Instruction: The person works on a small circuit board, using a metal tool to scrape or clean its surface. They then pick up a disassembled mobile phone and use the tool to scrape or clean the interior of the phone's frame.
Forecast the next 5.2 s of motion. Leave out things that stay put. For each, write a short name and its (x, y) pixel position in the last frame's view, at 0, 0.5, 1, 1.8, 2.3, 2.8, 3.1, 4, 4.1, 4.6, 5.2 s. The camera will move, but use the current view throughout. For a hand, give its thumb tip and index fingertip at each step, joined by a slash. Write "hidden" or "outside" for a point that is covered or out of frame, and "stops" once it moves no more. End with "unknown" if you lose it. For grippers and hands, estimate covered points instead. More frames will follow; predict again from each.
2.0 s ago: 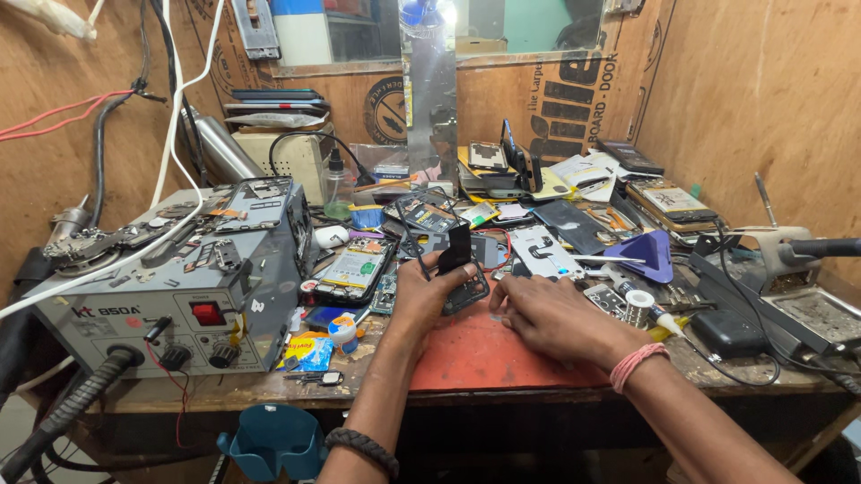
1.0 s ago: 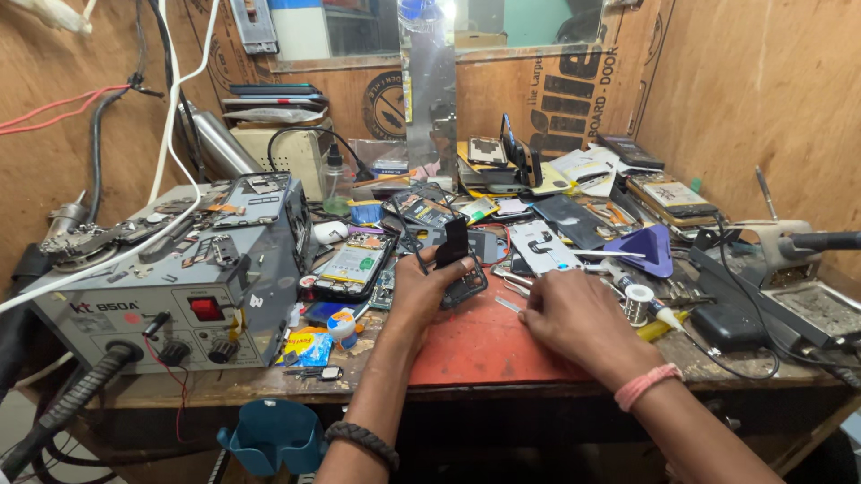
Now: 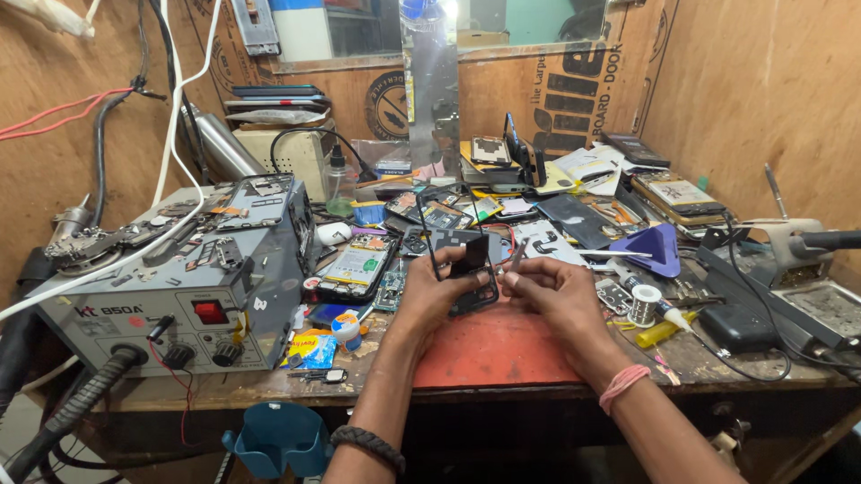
black phone frame: (459, 253) (465, 253) (461, 254) (461, 256) (463, 258) (464, 259) (468, 259) (478, 262) (479, 262) (481, 260) (492, 263)
flat thin metal blade: (515, 259) (513, 273) (491, 277) (488, 285) (495, 284) (502, 283) (514, 274) (531, 262) (531, 262) (531, 267) (549, 254)
left hand: (486, 280)/(479, 255) (486, 278)/(476, 255) (482, 282)/(472, 254) (483, 283)/(472, 256) (486, 284)/(477, 258) (487, 287)/(478, 259) (491, 289)/(480, 261) (502, 296)/(499, 271) (502, 296)/(501, 273) (502, 296)/(500, 266) (514, 303)/(515, 286)
right hand: (512, 279)/(507, 272) (514, 289)/(506, 283) (494, 301)/(492, 289) (500, 303)/(490, 291) (477, 310)/(470, 297) (507, 295)/(504, 282) (509, 298)/(516, 292) (522, 280)/(524, 280) (523, 278)/(525, 278) (519, 286)/(527, 288) (537, 262)/(539, 263)

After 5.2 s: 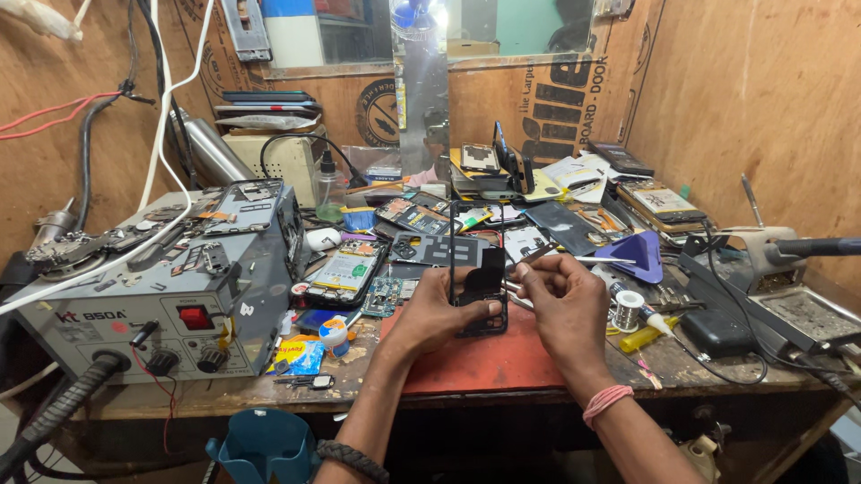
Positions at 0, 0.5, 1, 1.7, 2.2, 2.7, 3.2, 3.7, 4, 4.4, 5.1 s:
black phone frame: (478, 269) (436, 257) (426, 252) (428, 256) (424, 252) (427, 255) (440, 259) (439, 259) (436, 258) (454, 260) (469, 269)
flat thin metal blade: (530, 259) (517, 280) (477, 323) (477, 323) (477, 323) (477, 323) (477, 323) (477, 323) (477, 323) (477, 323) hidden
silver-handled craft knife: (512, 288) (512, 288) (512, 288) (517, 263) (526, 283) (531, 282) (495, 304) (497, 305) (501, 296) (531, 282) (551, 276)
left hand: (500, 308)/(501, 291) (467, 275)/(463, 262) (457, 269)/(452, 255) (460, 274)/(454, 259) (456, 275)/(449, 261) (457, 277)/(454, 269) (469, 280)/(468, 273) (467, 280)/(465, 274) (463, 279)/(463, 274) (480, 285)/(480, 274) (489, 300)/(490, 287)
right hand: (521, 268)/(524, 268) (520, 282)/(524, 273) (530, 304)/(525, 286) (521, 267)/(530, 265) (512, 277)/(517, 276) (498, 286)/(495, 293) (468, 312)/(466, 310) (468, 319)/(468, 312) (477, 302)/(483, 301) (495, 286)/(499, 300) (514, 274)/(516, 283)

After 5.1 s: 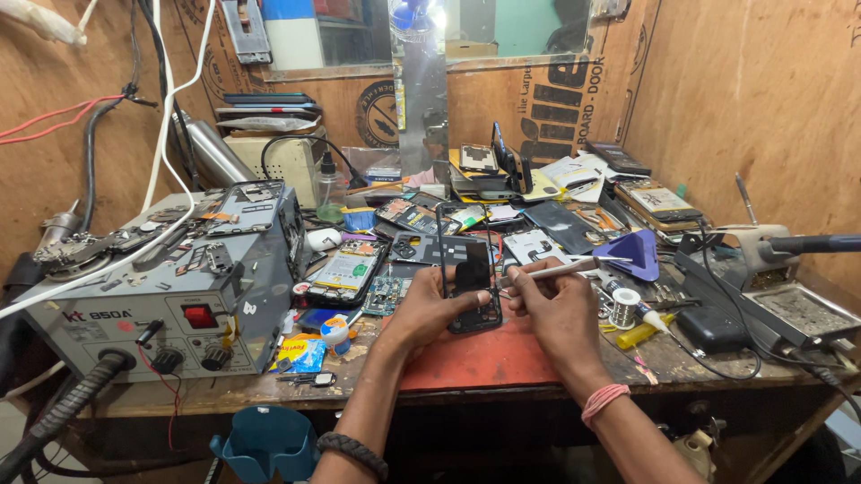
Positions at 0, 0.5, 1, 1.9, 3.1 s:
right hand: (513, 272)/(515, 281) (522, 276)/(522, 292) (518, 263)/(517, 266) (517, 269)/(517, 284) (523, 259)/(517, 257)

